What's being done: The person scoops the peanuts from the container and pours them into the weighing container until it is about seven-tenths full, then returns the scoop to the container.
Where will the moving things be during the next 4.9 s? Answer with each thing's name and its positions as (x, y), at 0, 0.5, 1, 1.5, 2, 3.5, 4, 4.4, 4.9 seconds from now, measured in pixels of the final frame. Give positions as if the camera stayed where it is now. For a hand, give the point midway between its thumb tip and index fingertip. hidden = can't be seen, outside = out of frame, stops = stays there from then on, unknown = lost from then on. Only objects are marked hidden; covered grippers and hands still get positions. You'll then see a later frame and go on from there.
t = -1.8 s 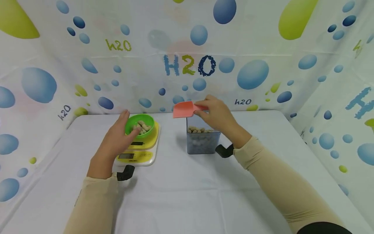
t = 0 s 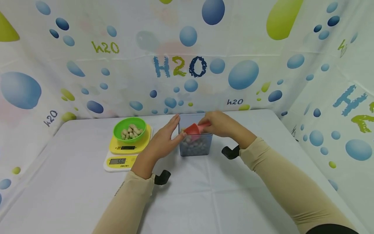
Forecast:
red plastic scoop: (193, 130) (193, 126) (199, 123) (201, 120) (188, 112) (145, 120) (146, 120) (153, 118) (193, 113)
scoopful of peanuts: hidden (186, 130) (190, 125) (191, 121) (177, 115) (139, 124) (136, 128) (136, 128) hidden
left hand: (179, 125) (179, 124) (179, 124) (178, 124) (156, 120) (114, 130) (115, 130) (116, 125) (150, 122)
right hand: (195, 129) (196, 125) (204, 120) (206, 118) (194, 111) (145, 121) (147, 121) (156, 117) (197, 113)

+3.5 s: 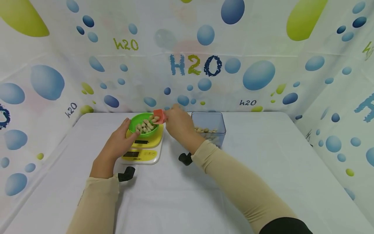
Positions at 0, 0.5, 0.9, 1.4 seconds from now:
red plastic scoop: (160, 116) (161, 116) (168, 114) (207, 111)
left hand: (130, 125) (130, 124) (132, 120) (165, 118)
right hand: (160, 117) (162, 117) (171, 113) (212, 111)

